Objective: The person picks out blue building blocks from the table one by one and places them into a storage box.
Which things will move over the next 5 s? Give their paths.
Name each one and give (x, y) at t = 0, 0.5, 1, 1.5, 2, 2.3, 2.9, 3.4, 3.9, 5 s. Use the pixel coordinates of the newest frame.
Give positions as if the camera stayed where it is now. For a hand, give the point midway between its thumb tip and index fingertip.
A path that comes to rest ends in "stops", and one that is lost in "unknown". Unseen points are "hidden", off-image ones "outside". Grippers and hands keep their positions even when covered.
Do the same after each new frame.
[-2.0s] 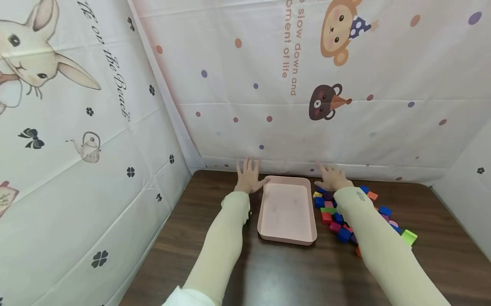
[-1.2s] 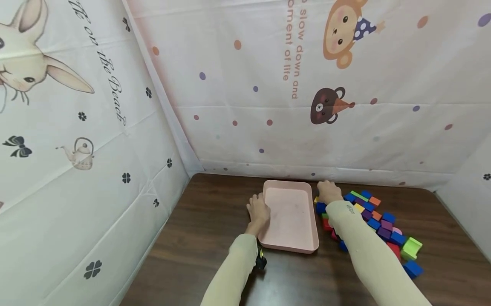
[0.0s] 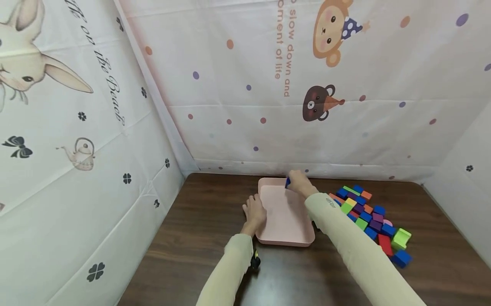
blue cube block: (288, 183) (275, 192) (268, 193) stops
blue cube block: (314, 202) (314, 202) (314, 202) (314, 202) (314, 202) (314, 202) (314, 202) (313, 202) (312, 193) (281, 194)
right hand: (291, 184) (277, 195) (271, 194) (267, 196) (279, 185) (302, 183) (316, 201) (315, 206) (314, 193) (283, 195)

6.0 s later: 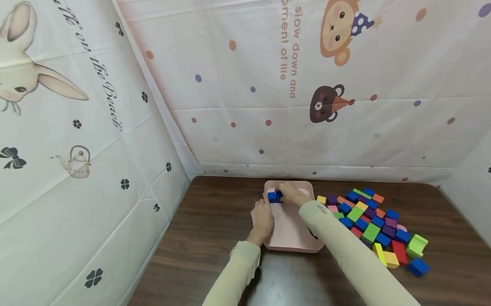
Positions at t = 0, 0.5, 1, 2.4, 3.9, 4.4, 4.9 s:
blue cube block: (344, 208) (344, 208) (344, 208) (319, 190) (284, 196) stops
right hand: (279, 197) (296, 186) (344, 206) (320, 191) (286, 200) (287, 194) (329, 191)

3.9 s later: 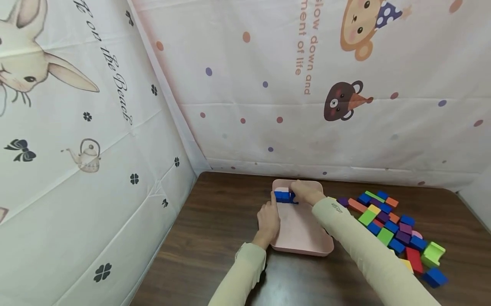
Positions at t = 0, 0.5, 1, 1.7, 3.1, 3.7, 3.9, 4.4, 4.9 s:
blue cube block: (357, 227) (357, 227) (357, 227) (356, 225) (339, 192) (314, 188) (307, 191) (302, 197) (303, 197)
right hand: (295, 200) (296, 194) (341, 193) (361, 227) (341, 194) (316, 190) (310, 193) (305, 197) (310, 187)

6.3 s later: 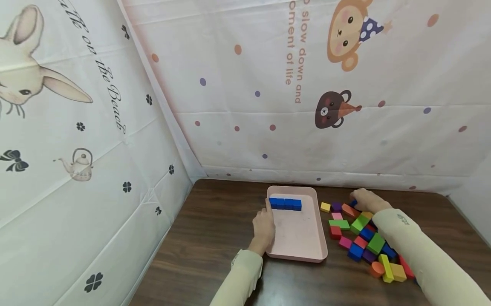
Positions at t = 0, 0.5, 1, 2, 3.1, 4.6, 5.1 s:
blue cube block: (354, 204) (352, 200) (339, 191) (311, 193) (305, 205) stops
right hand: (359, 207) (356, 199) (342, 191) (313, 195) (309, 201) unknown

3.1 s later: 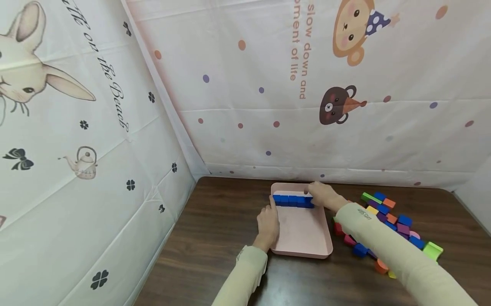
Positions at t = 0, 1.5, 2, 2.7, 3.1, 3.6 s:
blue cube block: (378, 197) hidden hidden (365, 181) (336, 183) (296, 202)

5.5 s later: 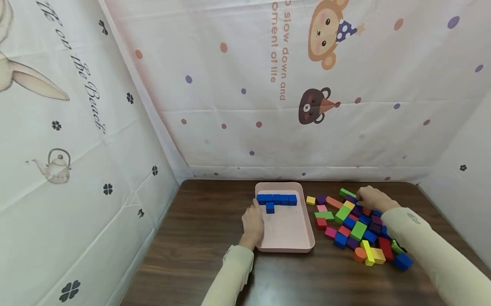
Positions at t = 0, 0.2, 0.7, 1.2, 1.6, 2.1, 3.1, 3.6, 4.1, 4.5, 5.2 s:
blue cube block: hidden hidden hidden (355, 194) (337, 184) (303, 185) (278, 207) stops
right hand: (363, 205) (362, 206) (364, 203) (360, 198) (341, 187) (305, 187) (279, 208) (289, 203) unknown

